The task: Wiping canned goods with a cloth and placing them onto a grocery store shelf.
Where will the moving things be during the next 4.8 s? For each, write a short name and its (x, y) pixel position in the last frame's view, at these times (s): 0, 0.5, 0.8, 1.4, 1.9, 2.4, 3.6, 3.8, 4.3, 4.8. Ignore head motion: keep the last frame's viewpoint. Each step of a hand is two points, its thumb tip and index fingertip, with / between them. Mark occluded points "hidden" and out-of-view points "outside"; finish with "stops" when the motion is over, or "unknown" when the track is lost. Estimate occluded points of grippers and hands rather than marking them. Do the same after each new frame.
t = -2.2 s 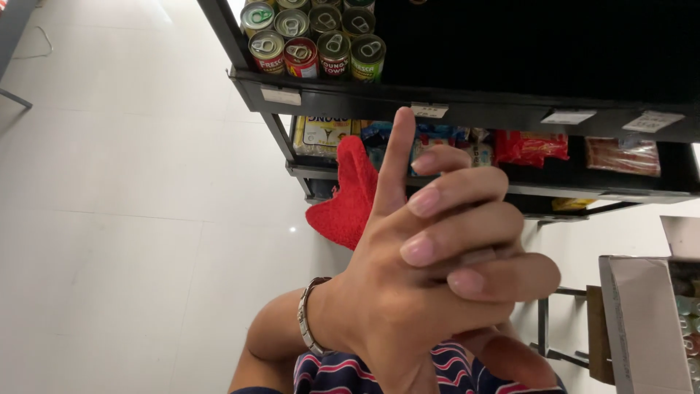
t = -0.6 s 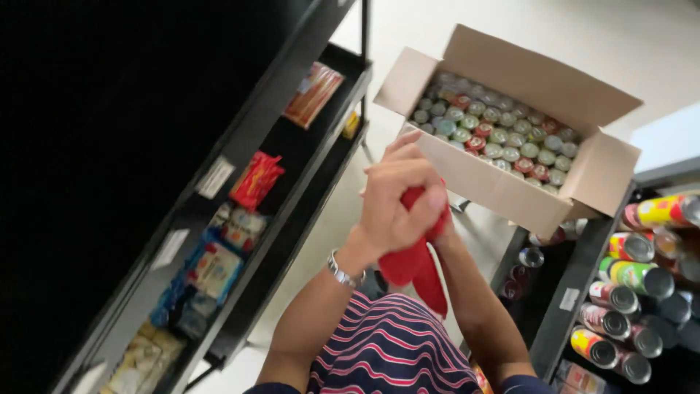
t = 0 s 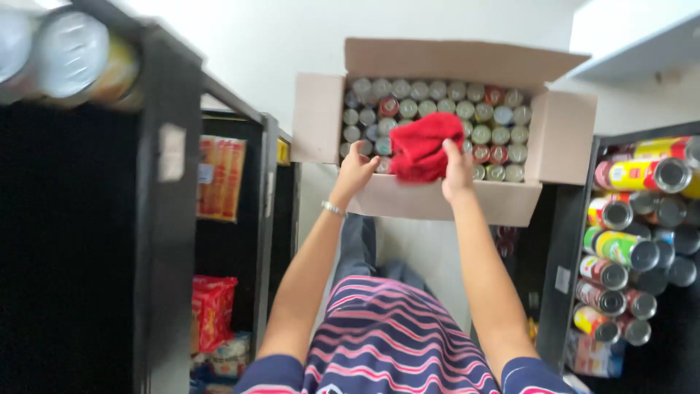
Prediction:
red cloth: (423, 147) (422, 149) (418, 159) (450, 131) (465, 115) (554, 21) (599, 30) (529, 86) (497, 141) (276, 310)
blue-label tuna can: (384, 165) (385, 169) (383, 174) (375, 126) (468, 54) (504, 16) (519, 87) (532, 110) (479, 176) (382, 349)
left hand: (378, 159)/(361, 142) (396, 174)/(385, 169) (387, 179)/(378, 173) (375, 145)/(368, 113) (471, 68)/(448, 6) (512, 33)/outside (562, 83)/(526, 39) (584, 120)/(548, 74) (526, 163)/(489, 111) (437, 337)/(340, 326)
right hand: (443, 143)/(438, 139) (435, 140)/(435, 138) (430, 153)/(431, 147) (477, 133)/(457, 118) (483, 124)/(464, 116) (556, 66)/(557, 18) (639, 73)/(566, 38) (645, 85)/(580, 94) (627, 118)/(520, 140) (370, 277)/(345, 254)

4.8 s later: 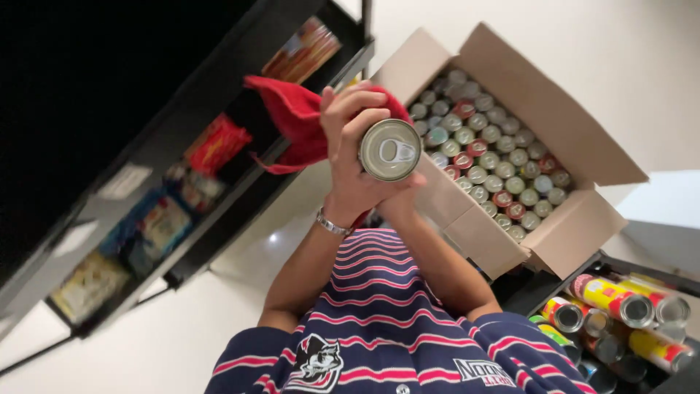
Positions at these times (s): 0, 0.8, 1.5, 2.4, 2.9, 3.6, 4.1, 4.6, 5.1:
red cloth: (306, 123) (307, 296) outside (114, 340) (77, 317) outside outside outside outside
blue-label tuna can: (389, 150) (305, 290) outside outside (71, 319) outside outside outside outside
left hand: (428, 177)/(379, 107) (281, 311)/(297, 261) outside (92, 351)/(100, 343) (66, 321)/(49, 319) outside outside outside outside
right hand: (389, 151)/(380, 131) (282, 286)/(263, 252) outside outside (91, 329)/(50, 303) outside outside outside outside

